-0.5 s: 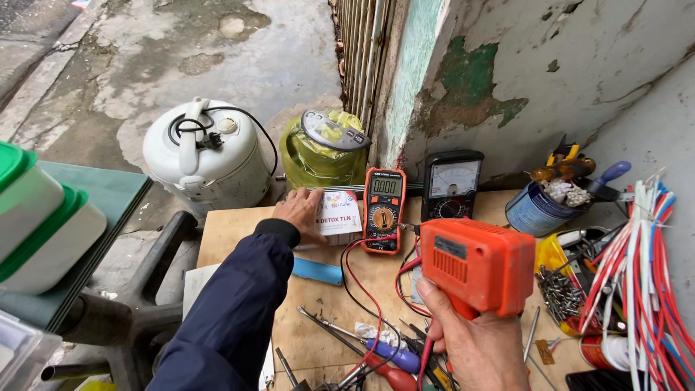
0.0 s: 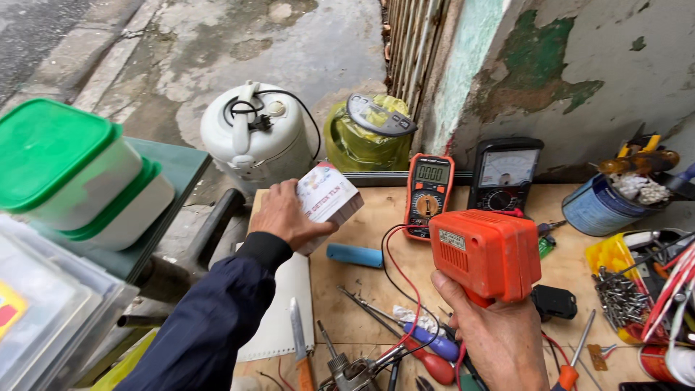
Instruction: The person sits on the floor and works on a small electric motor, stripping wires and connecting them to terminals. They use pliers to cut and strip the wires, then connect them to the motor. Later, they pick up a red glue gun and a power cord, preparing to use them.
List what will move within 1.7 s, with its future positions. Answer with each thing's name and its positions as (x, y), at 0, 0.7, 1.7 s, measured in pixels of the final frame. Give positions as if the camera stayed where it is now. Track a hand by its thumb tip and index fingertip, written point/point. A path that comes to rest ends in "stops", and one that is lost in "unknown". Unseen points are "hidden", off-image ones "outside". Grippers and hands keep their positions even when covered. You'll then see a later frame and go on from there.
white printed cardboard box: (324, 203) (283, 254) (298, 322)
red soldering gun: (484, 255) (427, 267) (410, 354)
left hand: (333, 233)/(298, 192) (306, 281)/(247, 260) (307, 353)/(268, 298)
right hand: (441, 281)/(448, 309) (397, 312)/(427, 338) (343, 365)/(319, 298)

